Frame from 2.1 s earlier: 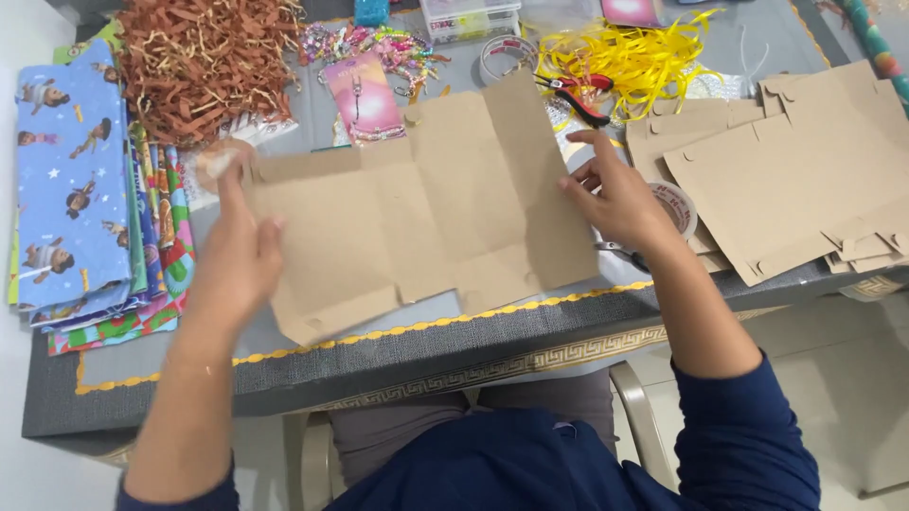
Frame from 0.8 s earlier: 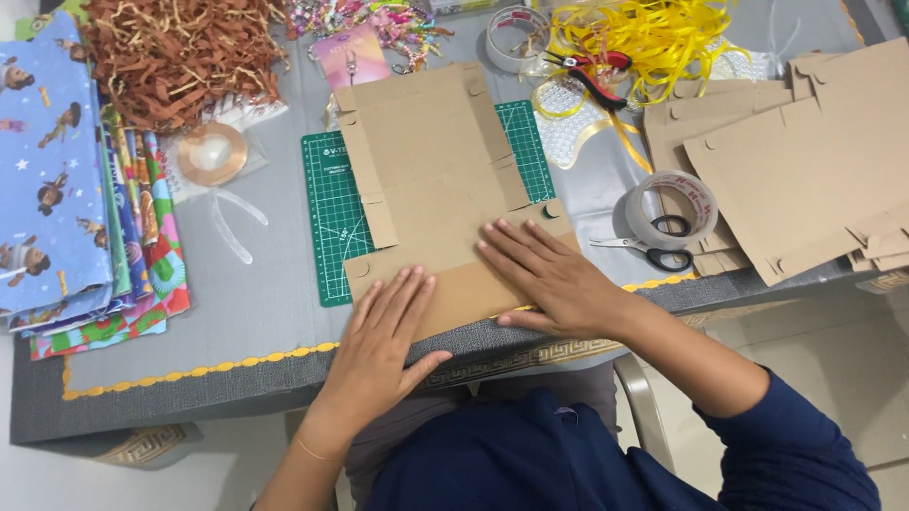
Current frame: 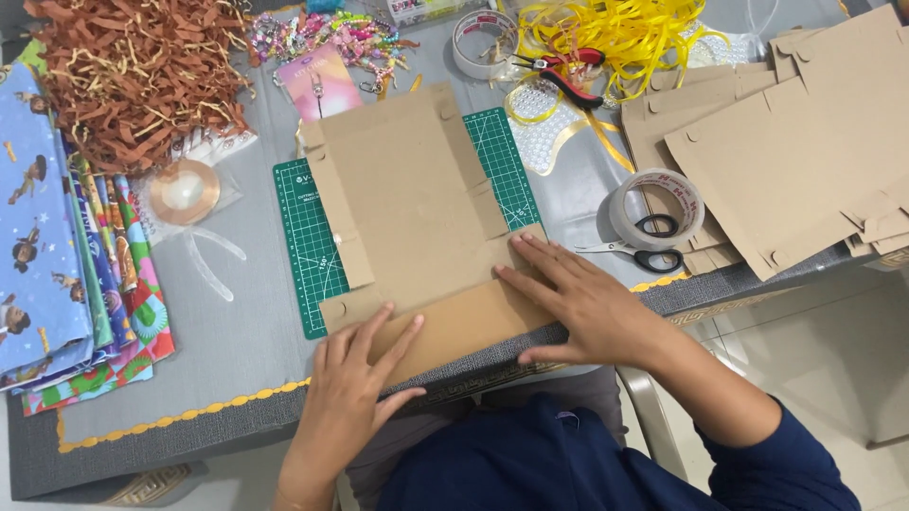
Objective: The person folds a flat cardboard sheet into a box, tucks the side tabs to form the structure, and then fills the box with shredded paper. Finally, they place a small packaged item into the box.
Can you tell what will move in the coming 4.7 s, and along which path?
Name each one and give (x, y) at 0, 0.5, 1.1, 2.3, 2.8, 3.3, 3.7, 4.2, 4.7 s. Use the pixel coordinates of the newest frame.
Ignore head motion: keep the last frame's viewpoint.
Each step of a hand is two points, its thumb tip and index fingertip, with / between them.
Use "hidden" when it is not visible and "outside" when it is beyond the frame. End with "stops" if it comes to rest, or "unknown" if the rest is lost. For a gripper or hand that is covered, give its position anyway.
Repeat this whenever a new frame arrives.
brown cardboard box blank: (416, 227) (417, 252) (419, 226) (411, 217) (424, 206) (430, 210) (427, 205) (428, 224) (410, 218)
left hand: (424, 392)/(420, 318) (326, 370)/(367, 345) (339, 278)/(301, 254) (363, 282)/(341, 245) (357, 276)/(350, 239) (365, 271)/(352, 238) (377, 274)/(352, 238) (419, 316)/(364, 258) (390, 307)/(345, 256)
right hand: (519, 363)/(499, 268) (581, 299)/(517, 275) (514, 237)/(536, 179) (503, 232)/(494, 192) (372, 322)/(363, 286) (431, 333)/(436, 281) (434, 349)/(440, 306) (421, 310)/(386, 274) (423, 204)/(432, 177)

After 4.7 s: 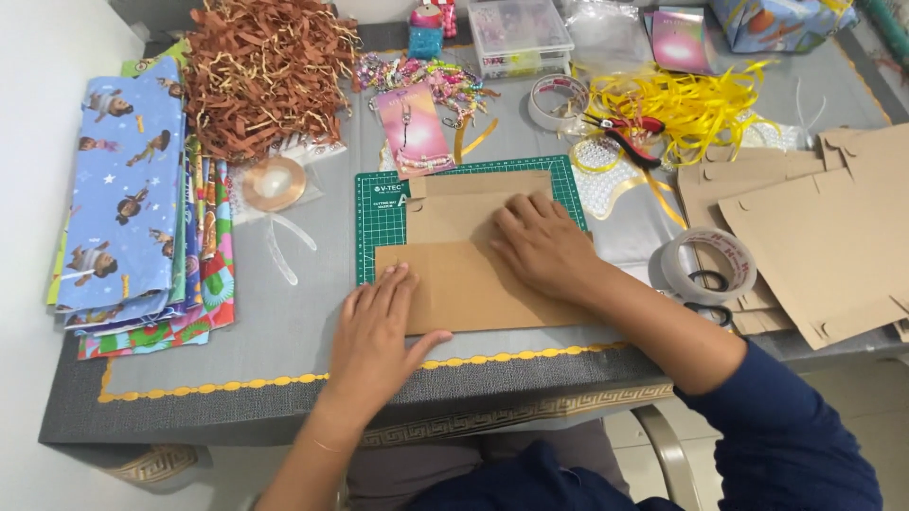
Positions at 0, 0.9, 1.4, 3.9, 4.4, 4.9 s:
brown cardboard box blank: (480, 255) (442, 286) (446, 284) (429, 282) stops
left hand: (452, 333)/(417, 280) (462, 254)/(464, 220) (466, 254)/(475, 223) (524, 472)/(530, 485) (519, 470)/(539, 471) (514, 460)/(532, 467)
right hand: (492, 246)/(501, 224) (503, 217)/(510, 184) (532, 201)/(511, 193) (490, 243)/(470, 232) stops

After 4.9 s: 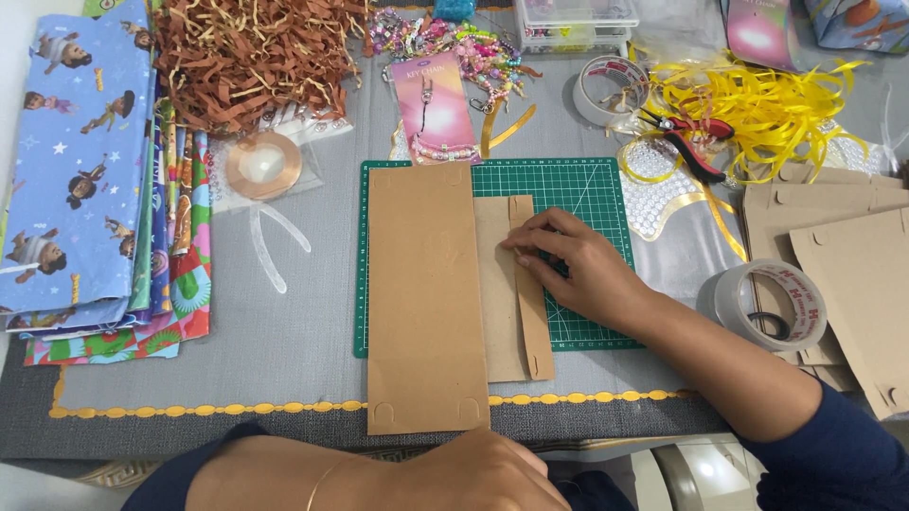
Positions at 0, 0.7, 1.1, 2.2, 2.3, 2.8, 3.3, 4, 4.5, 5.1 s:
brown cardboard box blank: (454, 295) (453, 294) (448, 291) (452, 282) (450, 283) (447, 282) (462, 284) (369, 216) (448, 248) (501, 268)
left hand: outside (449, 213)/(458, 242) (382, 244)/(357, 232) (456, 246)/(466, 186) (454, 243)/(464, 183) (456, 244)/(463, 191) (458, 266)/(463, 221) (367, 310)/(340, 272) (502, 373)/(517, 370) (442, 396)/(401, 417)
right hand: (525, 257)/(503, 243) (521, 255)/(507, 243) (519, 249)/(503, 221) (494, 371)/(490, 342) (486, 364)/(484, 342) (487, 354)/(485, 341) (491, 343)/(491, 335) (685, 152)/(659, 106) (628, 363)/(545, 301) (688, 310)/(653, 315)

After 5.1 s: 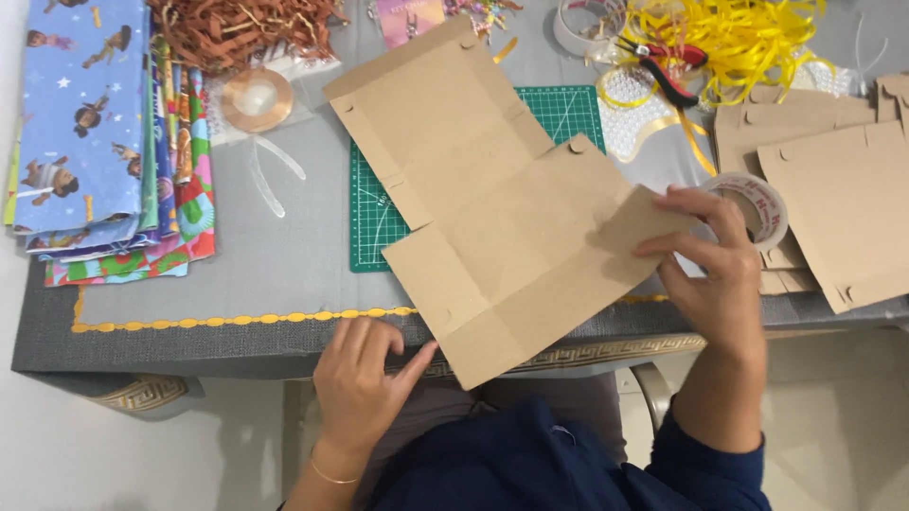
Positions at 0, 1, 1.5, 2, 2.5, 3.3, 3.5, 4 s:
brown cardboard box blank: (490, 213) (446, 193) (444, 189) (429, 175) (426, 156) (432, 148) (430, 152) (435, 157)
left hand: (434, 337)/(394, 356) (484, 308)/(495, 311) (481, 310)/(491, 311) (511, 277)/(517, 288) (502, 265)/(512, 277) (507, 256)/(514, 266) (506, 263)/(511, 268) (497, 258)/(495, 234)
right hand: (673, 245)/(638, 250) (553, 296)/(565, 281) (563, 283)/(562, 280) (527, 263)/(533, 258) (527, 252)/(521, 250) (519, 266)/(518, 260) (512, 271)/(518, 258) (533, 255)/(527, 254)

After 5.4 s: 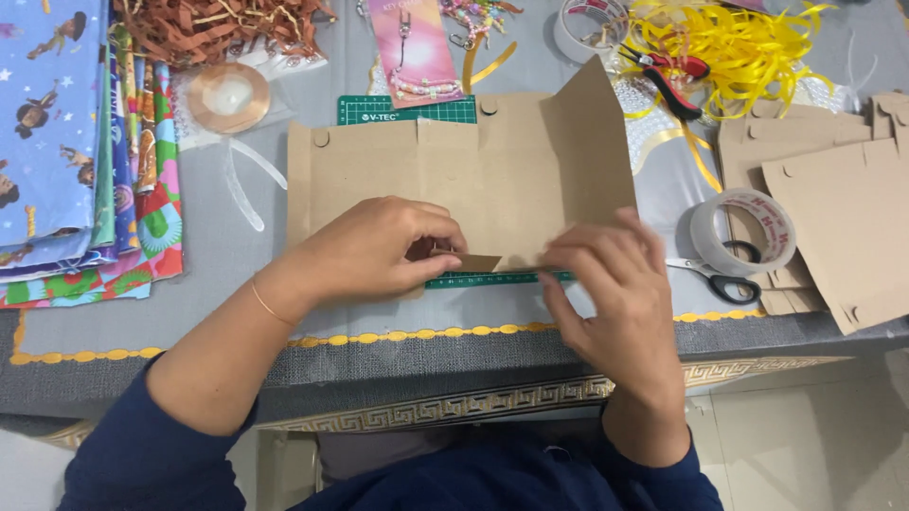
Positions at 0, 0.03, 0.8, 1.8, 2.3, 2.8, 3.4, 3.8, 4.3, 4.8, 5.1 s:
brown cardboard box blank: (472, 185) (471, 185) (478, 188) (482, 179) (477, 182) (479, 180) (486, 192) (494, 186) (498, 218) (476, 210) (470, 215)
left hand: (455, 265)/(460, 263) (457, 263)/(462, 260) (471, 254)/(467, 257) (497, 251)/(534, 207) (498, 257)/(536, 213) (487, 306)/(535, 223) (508, 248)/(525, 150) (443, 152)/(402, 151) (438, 219)/(341, 193) (415, 112)/(401, 73) (415, 359)/(445, 277)
right hand: (548, 269)/(543, 266) (545, 270)/(539, 269) (494, 280)/(493, 290) (496, 274)/(499, 297) (502, 261)/(498, 279) (508, 268)/(502, 280) (495, 296)/(518, 255) (543, 281)/(563, 282) (569, 304)/(583, 285) (514, 394)/(516, 291) (496, 370)/(489, 321)

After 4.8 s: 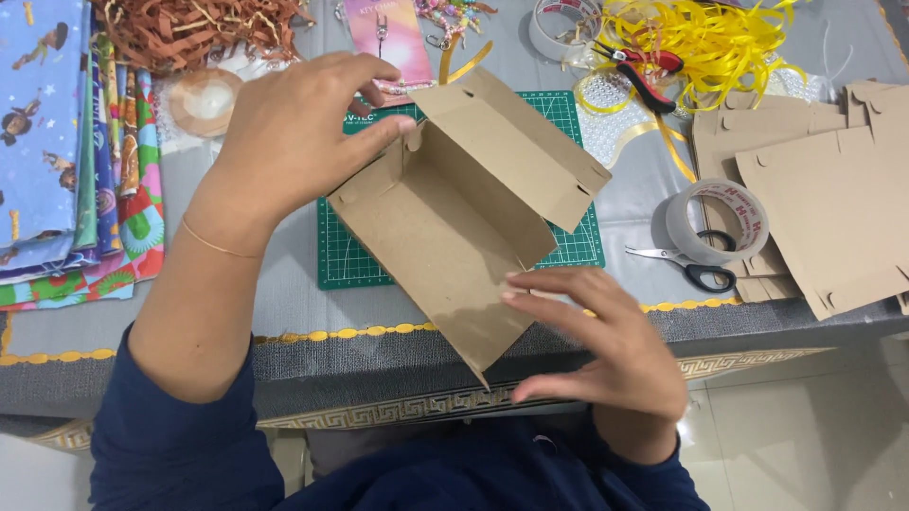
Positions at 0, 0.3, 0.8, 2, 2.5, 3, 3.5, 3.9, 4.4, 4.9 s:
brown cardboard box blank: (466, 220) (461, 225) (433, 222) (463, 210) (447, 209) (458, 217) (449, 212) stops
left hand: (404, 123)/(390, 85) (408, 370)/(436, 288) (435, 358)/(414, 321) (445, 332)/(426, 276) (434, 324)/(426, 298) (408, 305)/(392, 311) (415, 305)/(394, 300) (393, 312)/(391, 311) (398, 310)/(402, 313) (397, 308)/(401, 312)
right hand: (509, 402)/(508, 299) (491, 377)/(484, 329) (481, 373)/(483, 337) outside (491, 306)/(510, 307) (477, 365)/(492, 321) (451, 330)/(454, 339) (436, 308)/(430, 320) (424, 322)/(429, 341) (426, 324)/(433, 344)

